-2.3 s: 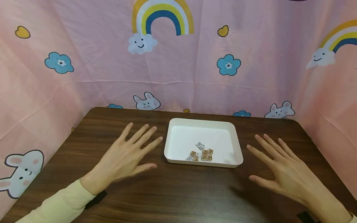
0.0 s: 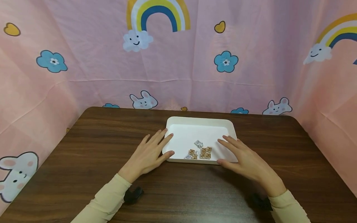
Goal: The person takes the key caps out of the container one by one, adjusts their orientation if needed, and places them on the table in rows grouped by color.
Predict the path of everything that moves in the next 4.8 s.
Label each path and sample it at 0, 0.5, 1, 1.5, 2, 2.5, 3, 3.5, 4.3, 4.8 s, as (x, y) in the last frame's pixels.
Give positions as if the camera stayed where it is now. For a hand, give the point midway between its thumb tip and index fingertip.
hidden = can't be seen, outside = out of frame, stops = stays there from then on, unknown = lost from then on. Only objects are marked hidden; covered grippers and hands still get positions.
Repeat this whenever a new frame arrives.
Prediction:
beige keycap: (209, 149) (209, 149) (209, 149) (207, 151) (208, 154) (209, 156) (214, 151) (189, 174) (173, 180) (171, 175)
right hand: (212, 150) (201, 150) (203, 148) (203, 151) (203, 154) (202, 157) (206, 153) (180, 175) (168, 181) (165, 177)

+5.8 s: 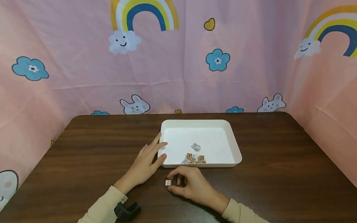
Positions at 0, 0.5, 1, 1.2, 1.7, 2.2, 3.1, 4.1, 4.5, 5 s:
beige keycap: (189, 156) (189, 156) (189, 156) (189, 156) (189, 156) (189, 156) (188, 157) (187, 159) (192, 153) (194, 149)
right hand: (162, 184) (163, 181) (182, 156) (181, 153) (182, 157) (183, 158) (182, 158) (181, 160) (185, 155) (188, 150)

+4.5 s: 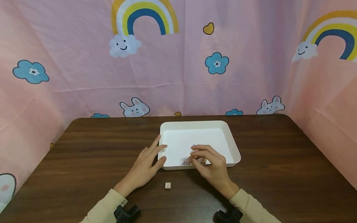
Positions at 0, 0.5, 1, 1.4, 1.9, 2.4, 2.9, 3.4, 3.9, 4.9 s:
beige keycap: (192, 155) (194, 151) (189, 162) (183, 174) (180, 184) stops
right hand: (185, 157) (188, 152) (182, 163) (177, 175) (173, 186) (172, 189) (172, 188) (172, 189) (172, 188) (184, 158)

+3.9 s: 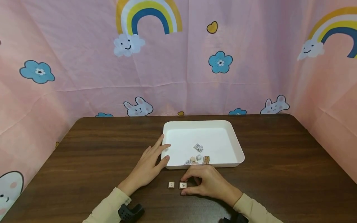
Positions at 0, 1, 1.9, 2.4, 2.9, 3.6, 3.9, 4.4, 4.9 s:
beige keycap: (192, 159) (192, 159) (192, 162) (193, 162) (195, 161) (199, 175) (197, 182) (196, 184) (193, 184)
right hand: (176, 187) (187, 158) (186, 162) (186, 162) (187, 160) (191, 177) (190, 184) (187, 186) (185, 186)

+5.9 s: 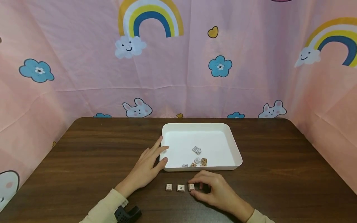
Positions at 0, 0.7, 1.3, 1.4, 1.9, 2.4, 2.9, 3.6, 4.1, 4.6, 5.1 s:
beige keycap: (204, 160) (204, 160) (204, 160) (204, 160) (204, 160) (203, 160) (204, 163) (205, 164) (205, 166) (202, 172) (199, 178)
right hand: (183, 188) (195, 170) (196, 166) (196, 165) (194, 165) (195, 165) (196, 166) (198, 166) (199, 165) (194, 171) (191, 178)

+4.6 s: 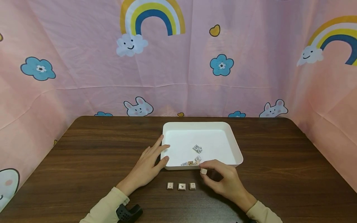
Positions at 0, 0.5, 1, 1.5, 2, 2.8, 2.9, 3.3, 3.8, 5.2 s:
beige keycap: (204, 171) (201, 177) (201, 180) (202, 184) (203, 182) (202, 184) stops
right hand: (195, 170) (192, 176) (193, 182) (193, 185) (195, 183) (194, 186) (194, 186) (197, 180) (204, 167) (189, 167)

